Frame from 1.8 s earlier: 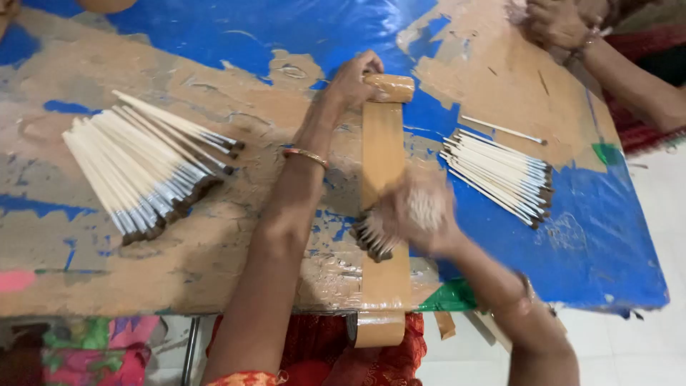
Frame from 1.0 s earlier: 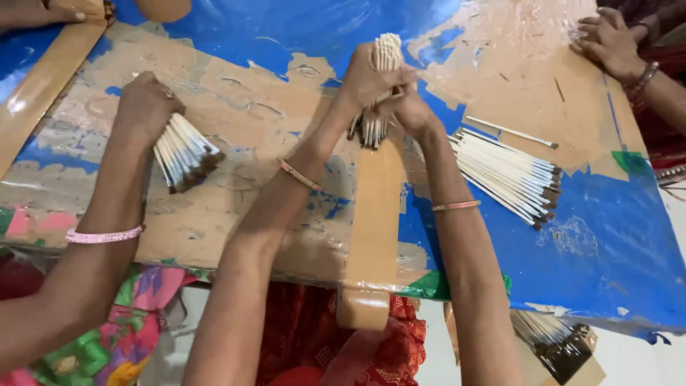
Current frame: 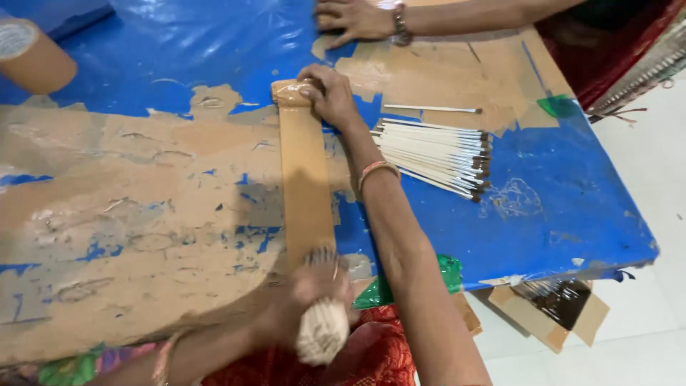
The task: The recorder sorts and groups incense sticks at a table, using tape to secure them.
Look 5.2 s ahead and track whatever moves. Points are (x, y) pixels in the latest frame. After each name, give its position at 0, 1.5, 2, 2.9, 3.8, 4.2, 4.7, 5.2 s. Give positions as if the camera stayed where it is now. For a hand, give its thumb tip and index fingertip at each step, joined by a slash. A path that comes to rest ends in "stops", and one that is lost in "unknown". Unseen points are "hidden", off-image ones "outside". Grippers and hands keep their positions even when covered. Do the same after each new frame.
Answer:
bundle of wooden-handled brushes: (323, 306) (316, 273) (316, 95) (292, 125) (309, 278) (285, 83) (289, 335) (308, 112)
rolled-up wad of brown tape: (296, 92) (299, 105) (303, 102) (297, 93) (293, 95) (301, 94) (298, 99) (310, 93)
left hand: (348, 310)/(339, 303) (342, 271)/(325, 262) (333, 107)/(321, 92) (316, 123)/(310, 118) (335, 287)/(318, 277) (310, 83)/(301, 81) (351, 343)/(334, 336) (333, 116)/(327, 97)
right hand: (305, 91)/(303, 78) (305, 106)/(306, 90) (315, 105)/(314, 92) (310, 100)/(302, 79) (303, 103)/(300, 77) (317, 99)/(304, 78) (309, 101)/(305, 80) (319, 97)/(313, 77)

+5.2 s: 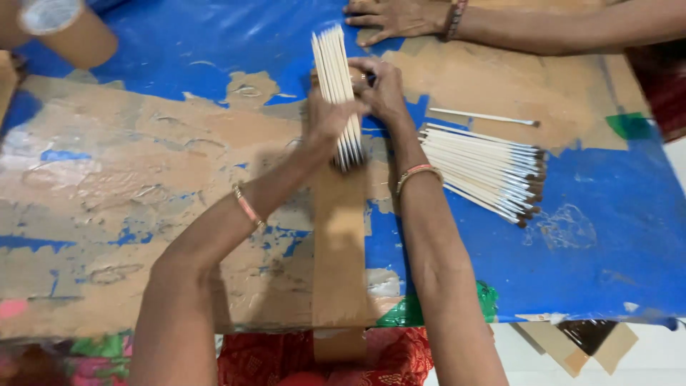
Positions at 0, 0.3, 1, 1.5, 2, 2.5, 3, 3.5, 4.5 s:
bundle of wooden-handled brushes: (339, 99) (351, 86) (308, 173) (332, 51) (315, 345) (320, 103) (345, 210) (339, 263) (274, 97)
rolled-up wad of brown tape: (343, 78) (337, 82) (334, 78) (350, 80) (337, 78) (336, 77) (340, 70) (336, 73) (365, 97)
left hand: (365, 106)/(360, 84) (376, 97)/(369, 75) (355, 196)/(339, 198) (364, 60)/(353, 53) (364, 380)/(339, 362) (339, 103)/(333, 99) (373, 206)/(362, 192) (376, 277)/(364, 266) (372, 47)/(360, 46)
right hand: (353, 83)/(348, 61) (347, 89)/(349, 72) (346, 80)/(344, 55) (357, 81)/(353, 64) (349, 80)/(348, 59) (345, 78)/(344, 57) (351, 70)/(351, 49) (346, 73)/(347, 53) (373, 124)/(365, 106)

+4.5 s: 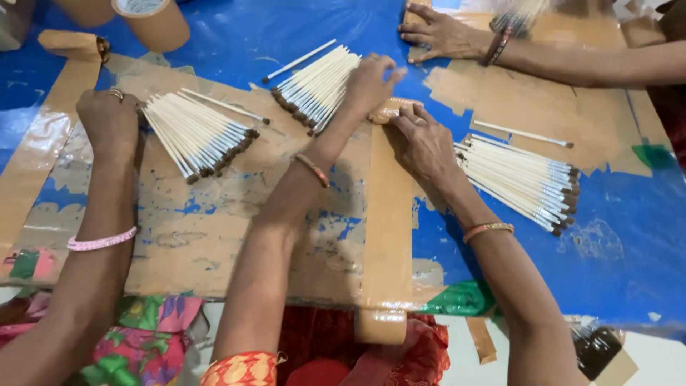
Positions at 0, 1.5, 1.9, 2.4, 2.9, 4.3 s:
bundle of wooden-handled brushes: (519, 180) (519, 180) (519, 180) (495, 191) (474, 177) (378, 124)
rolled-up wad of brown tape: (394, 110) (400, 228) (402, 99) (401, 106) (403, 114) (401, 112)
roll of brown packing tape: (382, 325) (371, 337) (373, 366) (365, 344) stops
left hand: (403, 66)/(391, 64) (388, 239)/(391, 224) (399, 100)/(402, 83) (401, 118)/(398, 93) (399, 123)/(402, 100) (399, 121)/(391, 98)
right hand: (398, 137)/(394, 119) (379, 383)/(372, 375) outside/(372, 377) (477, 196)/(499, 144) (469, 180)/(471, 162) (396, 85)/(412, 85)

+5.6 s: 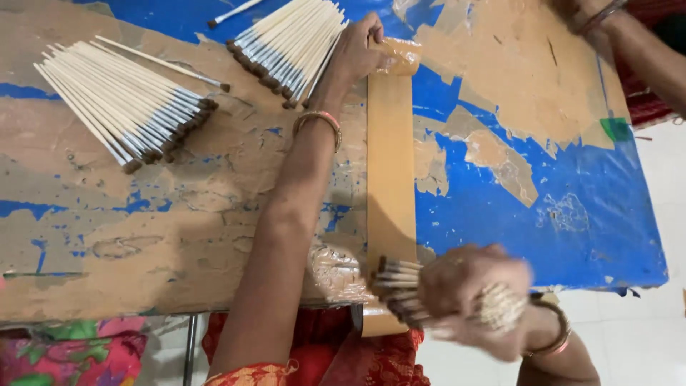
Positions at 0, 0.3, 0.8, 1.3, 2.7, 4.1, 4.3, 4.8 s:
bundle of wooden-handled brushes: (289, 48) (289, 48) (289, 48) (289, 48) (289, 48) (289, 48) (306, 45) outside
bundle of wooden-handled brushes: (448, 298) (412, 108) (416, 271) (436, 58) (471, 266) (539, 170) stops
rolled-up wad of brown tape: (394, 56) (392, 52) (394, 53) (389, 50) (395, 44) (409, 60) stops
left hand: (391, 58)/(373, 35) (392, 54)/(375, 37) (391, 60)/(373, 37) (396, 62)/(379, 20) (393, 51)/(378, 15) (360, 16)/outside (347, 53)/outside outside
right hand: (433, 299)/(444, 292) (390, 100)/(405, 83) (409, 299)/(410, 270) (409, 56)/(435, 46) outside (414, 65)/(415, 43) (406, 66)/(408, 43) (404, 71)/(410, 46)

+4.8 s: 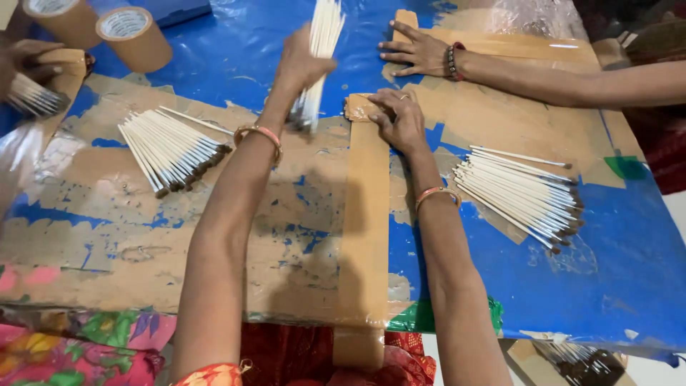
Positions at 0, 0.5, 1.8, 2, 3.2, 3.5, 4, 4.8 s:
bundle of wooden-handled brushes: (318, 62) (375, 105) (417, 331) (397, 168) (401, 119) (412, 328) (384, 119) (418, 199)
rolled-up wad of brown tape: (369, 107) (354, 113) (385, 112) (383, 111) (375, 111) stops
left hand: (333, 69)/(322, 45) (384, 115)/(377, 100) (380, 116)/(372, 98) (377, 118)/(370, 99) (373, 113)/(361, 102) (376, 114)/(363, 101) stops
right hand: (373, 117)/(373, 99) (352, 82)/(355, 47) (388, 323)/(398, 309) (366, 150)/(377, 146) (366, 98)/(383, 94) (383, 334)/(395, 331) (358, 91)/(369, 82) (380, 181)/(387, 170)

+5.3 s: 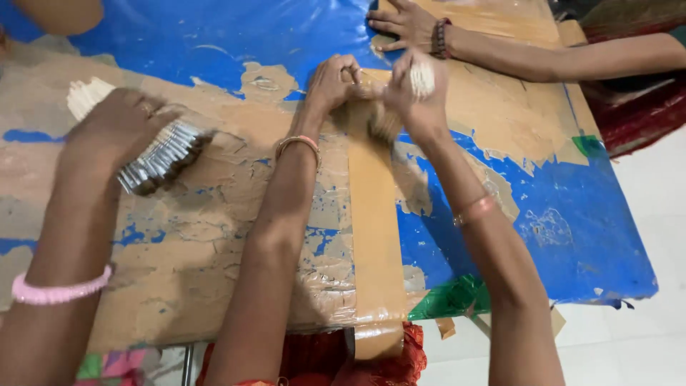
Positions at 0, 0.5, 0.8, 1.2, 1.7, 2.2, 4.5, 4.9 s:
bundle of wooden-handled brushes: (404, 99) (369, 182) (366, 112) (439, 335) (411, 86) (426, 260) (387, 172) (375, 124)
rolled-up wad of brown tape: (373, 84) (369, 82) (362, 85) (368, 85) (371, 83) (373, 82) (366, 79) (353, 81)
right hand: (382, 95)/(401, 85) (358, 188)/(356, 159) (347, 112)/(358, 93) (422, 353)/(414, 331) (398, 59)/(411, 56) (409, 169)/(401, 160) (423, 132)/(394, 127) (370, 106)/(371, 100)

